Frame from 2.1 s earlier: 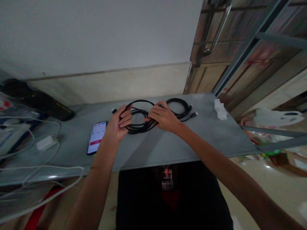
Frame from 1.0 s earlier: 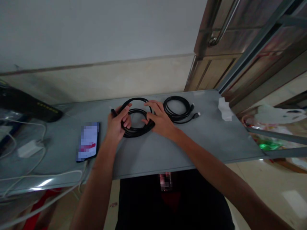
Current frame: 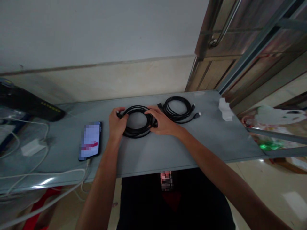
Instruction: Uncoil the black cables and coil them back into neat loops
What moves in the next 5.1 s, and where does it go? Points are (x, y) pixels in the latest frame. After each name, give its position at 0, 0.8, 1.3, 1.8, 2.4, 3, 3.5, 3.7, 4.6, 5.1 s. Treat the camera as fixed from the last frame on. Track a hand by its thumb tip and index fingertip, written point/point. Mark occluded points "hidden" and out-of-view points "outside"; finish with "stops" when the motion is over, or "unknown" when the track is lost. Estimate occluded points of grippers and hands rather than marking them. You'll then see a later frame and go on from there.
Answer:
black HDMI cable: (178, 109) (178, 109) (178, 109) (179, 106) (181, 109) (189, 109) (293, 75) (290, 95) (179, 143) (187, 155)
left hand: (127, 115)/(125, 109) (126, 116)/(129, 110) (123, 108)/(125, 107) (120, 109)/(120, 106) (122, 109)/(123, 107) (124, 109)/(125, 107) (146, 116)/(141, 110) (180, 157)/(173, 127) (66, 170)/(35, 165) (61, 182)/(46, 166)
right hand: (151, 127)/(144, 115) (144, 133)/(142, 119) (145, 130)/(142, 118) (158, 119)/(160, 105) (179, 119)/(181, 116) (194, 107)/(196, 111) unknown

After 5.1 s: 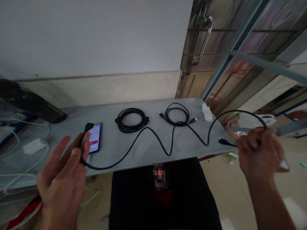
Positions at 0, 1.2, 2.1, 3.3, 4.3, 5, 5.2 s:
black HDMI cable: (172, 139) (139, 114) (135, 113) (134, 118) stops
left hand: (84, 149)/(73, 140) (125, 106)/(135, 111) (125, 113)/(122, 107) (126, 114)/(126, 110) (115, 108)/(116, 108) (122, 112)/(118, 111) (139, 129)/(138, 126)
right hand: (268, 125)/(255, 135) (138, 133)/(141, 133) (145, 119)/(144, 119) (145, 123)/(143, 116) (162, 117)/(167, 108) (174, 124)/(176, 126) (176, 123)/(178, 126)

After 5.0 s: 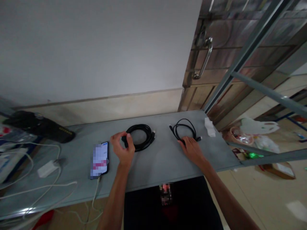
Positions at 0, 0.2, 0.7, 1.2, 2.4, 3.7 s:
black HDMI cable: (185, 131) (186, 131) (179, 160) (173, 166) (175, 169) (148, 155)
left hand: (130, 136)/(127, 134) (147, 153)/(146, 150) (173, 178)/(175, 167) (158, 174)/(159, 166) (114, 165)/(119, 157) (137, 152)/(139, 155)
right hand: (179, 142)/(181, 143) (182, 142)/(183, 143) (189, 172)/(182, 172) (197, 171)/(185, 174) unknown

